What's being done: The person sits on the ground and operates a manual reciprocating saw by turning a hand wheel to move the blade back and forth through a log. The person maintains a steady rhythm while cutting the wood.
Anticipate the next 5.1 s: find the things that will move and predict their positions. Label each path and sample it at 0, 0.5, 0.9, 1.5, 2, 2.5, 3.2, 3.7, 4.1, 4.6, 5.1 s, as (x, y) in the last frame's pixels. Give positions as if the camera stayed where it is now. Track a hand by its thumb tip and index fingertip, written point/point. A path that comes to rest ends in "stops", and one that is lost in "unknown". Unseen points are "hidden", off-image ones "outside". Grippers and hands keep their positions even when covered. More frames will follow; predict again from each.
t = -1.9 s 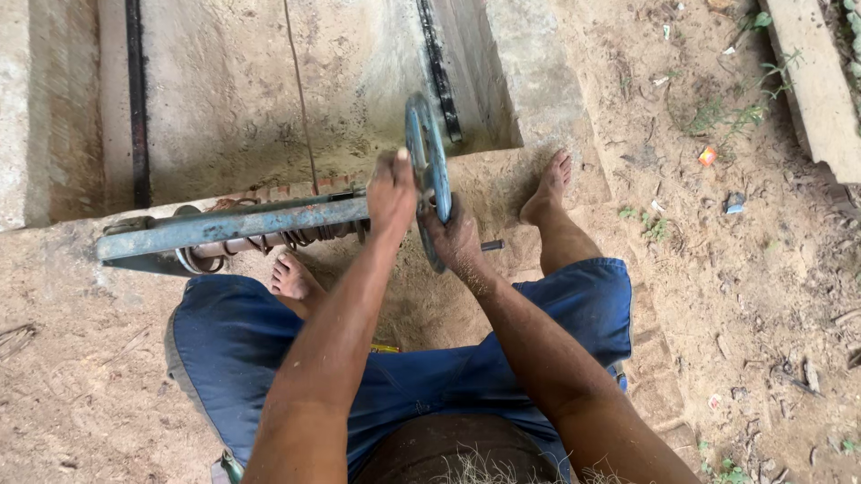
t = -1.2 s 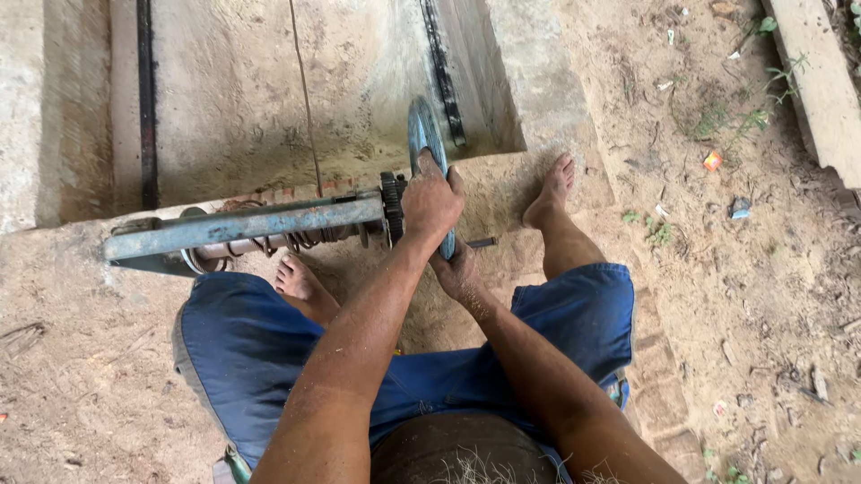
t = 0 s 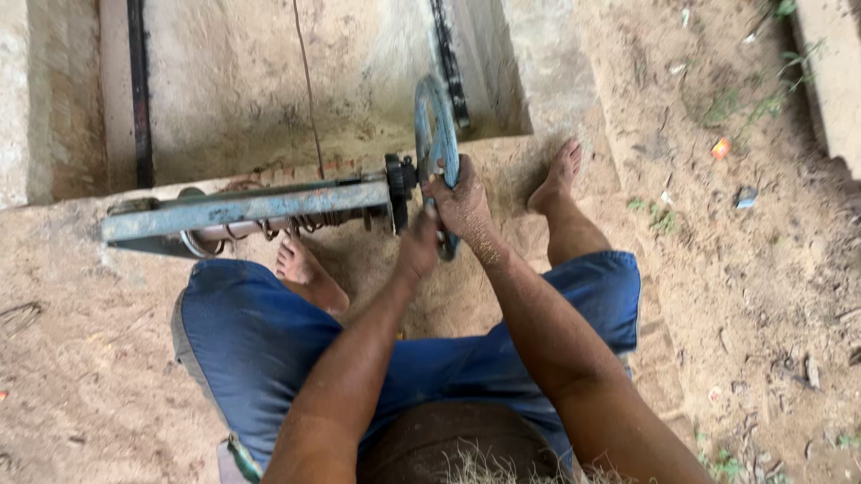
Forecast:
blue metal hand wheel: (437, 164) (437, 163) (455, 152) (383, 160) (424, 154) (454, 152) (433, 160) (432, 159) (438, 155) (434, 160) (429, 161)
left hand: (439, 206)/(441, 213) (427, 125)/(413, 119) (482, 107)/(457, 118) (405, 158)/(368, 135) (459, 195)/(422, 161) (479, 212)/(463, 192) (422, 132)/(413, 120) (458, 108)/(445, 131) (462, 135)/(446, 138) (466, 191)/(434, 158) (463, 213)/(438, 177)
right hand: (431, 182)/(444, 161) (435, 193)/(443, 184) (465, 197)/(462, 188) (402, 253)/(403, 239) (431, 114)/(447, 114) (440, 144)/(470, 106) (439, 178)/(458, 143) (436, 185)/(458, 155) (433, 213)/(443, 193) (446, 268)/(436, 245) (424, 136)/(431, 126)

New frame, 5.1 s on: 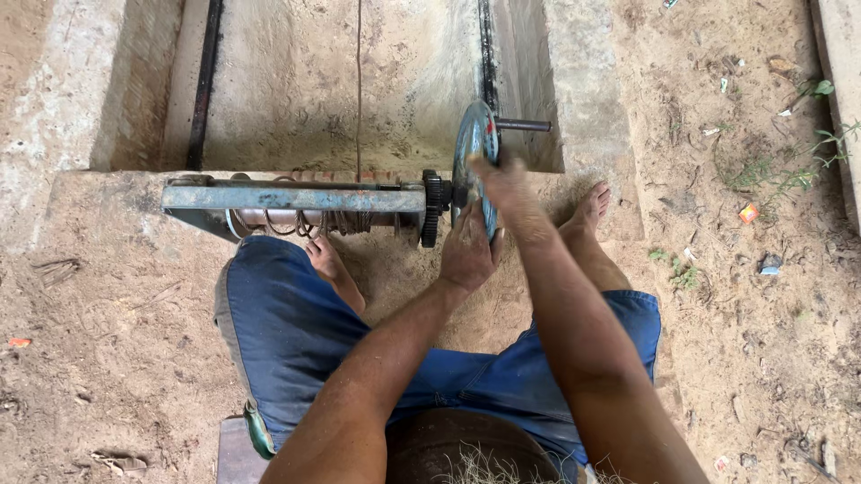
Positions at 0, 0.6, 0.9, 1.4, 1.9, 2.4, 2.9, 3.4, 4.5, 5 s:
blue metal hand wheel: (476, 181) (477, 181) (481, 180) (486, 179) (481, 182) (479, 180) (477, 181) (481, 184) (468, 175) (438, 155)
left hand: (502, 233)/(483, 197) (476, 235)/(474, 221) (458, 195)/(457, 184) (511, 134)/(481, 137) (508, 167)/(483, 154) (510, 194)/(481, 169) (506, 233)/(482, 202) (478, 235)/(476, 221) (495, 153)/(462, 134) (483, 182)/(459, 158)
right hand: (476, 158)/(481, 151) (480, 196)/(486, 187) (480, 199)/(490, 193) (476, 230)/(484, 226) (465, 266)/(473, 252) (540, 180)/(544, 180) (475, 150)/(477, 151) (484, 198)/(486, 194) (448, 256)/(445, 246) (493, 151)/(497, 139)

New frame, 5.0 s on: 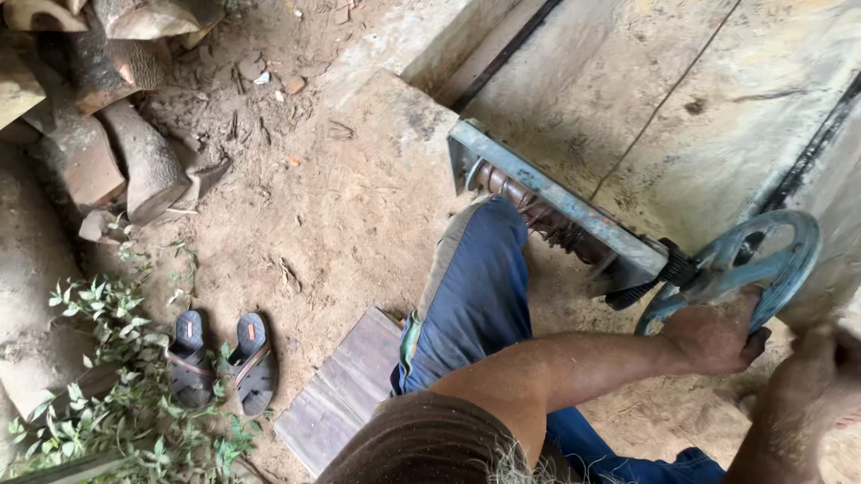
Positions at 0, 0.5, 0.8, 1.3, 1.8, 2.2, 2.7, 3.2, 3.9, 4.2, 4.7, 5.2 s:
blue metal hand wheel: (729, 280) (733, 304) (746, 316) (743, 316) (750, 329) (747, 324) (744, 315) (749, 328) (787, 352) (787, 345) (743, 325) (765, 311)
left hand: (759, 338)/(748, 299) (740, 381)/(731, 337) (708, 396)/(700, 371) (733, 309)/(729, 298) (850, 314)/(802, 317) (812, 335)/(772, 341) (781, 360)/(764, 334) (725, 396)/(724, 355) (833, 321)/(806, 288) outside/(811, 286) (795, 320)/(749, 314) (757, 356)/(755, 304)
right hand: (814, 323)/(826, 317) (752, 317)/(769, 309) (754, 327)/(778, 316) (739, 338)/(770, 334) (714, 350)/(774, 356) (691, 355)/(722, 357) (735, 390)/(735, 383) (770, 306)/(797, 308) (778, 356)/(827, 355) (765, 375)/(808, 374) (688, 362)/(704, 356) (827, 325)/(838, 332)

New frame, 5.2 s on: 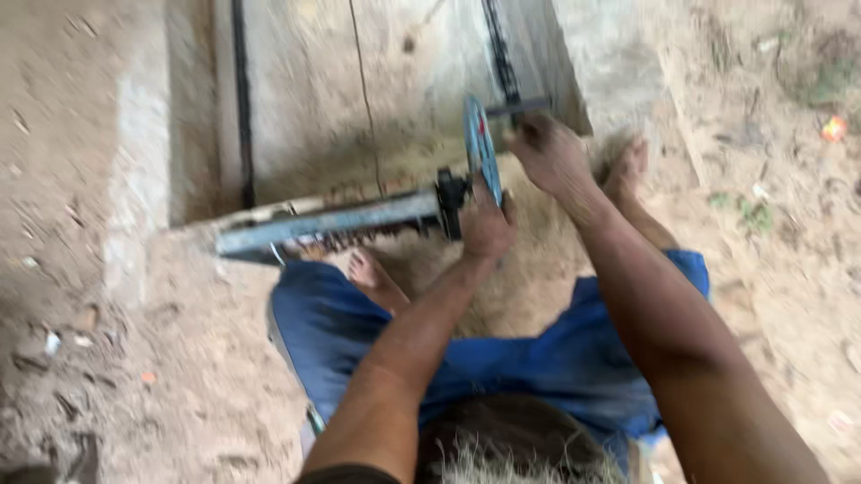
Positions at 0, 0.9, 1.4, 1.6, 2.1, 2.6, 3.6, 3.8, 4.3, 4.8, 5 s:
blue metal hand wheel: (483, 168) (510, 171) (515, 181) (500, 183) (507, 175) (496, 172) (496, 167) (496, 175) (498, 168) (495, 175) (499, 175)
left hand: (510, 197)/(475, 170) (497, 215)/(487, 185) (516, 135)/(501, 125) (515, 121)/(502, 138) (529, 168)/(500, 150) (524, 183)/(500, 159) (495, 224)/(495, 210) (465, 193)/(457, 178) (519, 106)/(480, 108) (510, 148)/(483, 142) (519, 164)/(495, 152)
right hand: (509, 144)/(524, 137) (504, 175)/(505, 164) (509, 214)/(511, 206) (499, 231)/(500, 223) (503, 258)/(510, 239) (544, 167)/(543, 164) (494, 192)/(506, 167) (493, 197)/(504, 173) (495, 238)/(498, 220) (496, 258)/(497, 252) (515, 259)/(513, 248)

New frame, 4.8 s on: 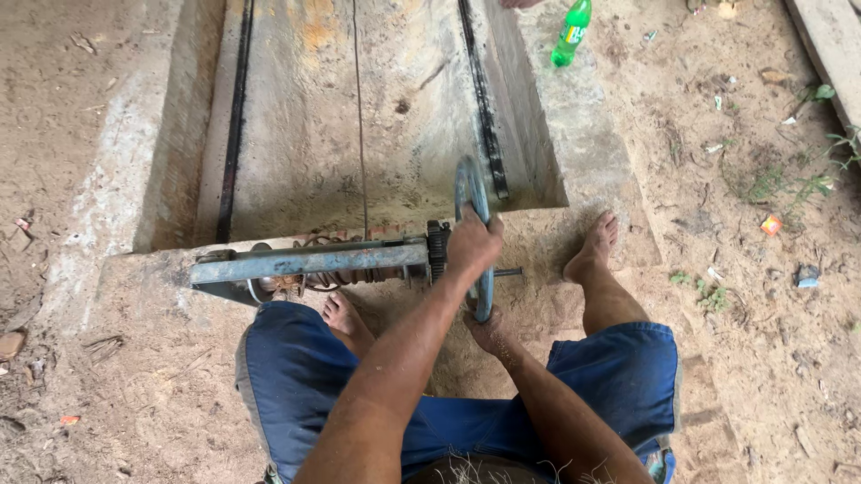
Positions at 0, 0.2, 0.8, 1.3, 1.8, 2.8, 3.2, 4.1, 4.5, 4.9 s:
blue metal hand wheel: (474, 238) (476, 238) (473, 231) (470, 230) (477, 231) (484, 221) (488, 222) (472, 231) stops
left hand: (492, 215)/(467, 206) (499, 230)/(476, 217) (501, 275)/(474, 253) (498, 309)/(482, 300) (465, 224)/(463, 221) (510, 202)/(499, 220) (512, 218)/(500, 228) (507, 287)/(476, 252) (475, 325)/(466, 318) (459, 217)/(457, 220)
right hand: (466, 317)/(467, 311) (483, 320)/(483, 308) (479, 191)/(485, 195) (469, 234)/(483, 229) (481, 248)/(492, 233) (478, 275)/(482, 259) (481, 300)/(485, 284) (471, 217)/(476, 211) (474, 254)/(487, 238) (465, 275)/(477, 257)

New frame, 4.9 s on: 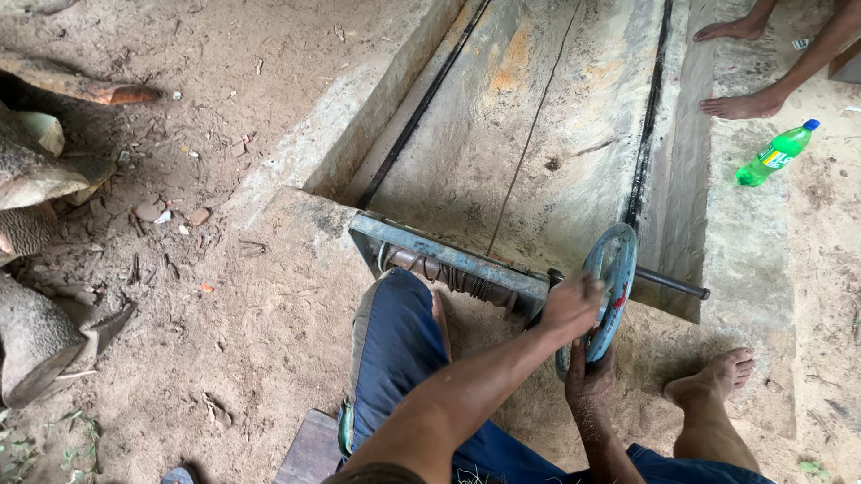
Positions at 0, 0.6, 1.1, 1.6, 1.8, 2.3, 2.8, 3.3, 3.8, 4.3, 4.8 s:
left hand: (597, 284)/(591, 286) (644, 295)/(617, 278) (628, 340)/(604, 306) (624, 349)/(602, 307) (620, 353)/(597, 310) (614, 366)/(589, 317) (572, 353)/(568, 340) (659, 254)/(626, 244) (634, 295)/(611, 265) (627, 323)/(608, 284) (616, 362)/(599, 318)
right hand: (579, 340)/(596, 329) (566, 356)/(582, 343) (610, 354)/(611, 346) (644, 352)/(644, 344) (666, 289)/(671, 288) (605, 278)/(605, 283) (609, 311)/(619, 307) (589, 333)/(607, 339) (572, 349)/(581, 341) (614, 346)/(617, 333) (611, 278)/(628, 273)

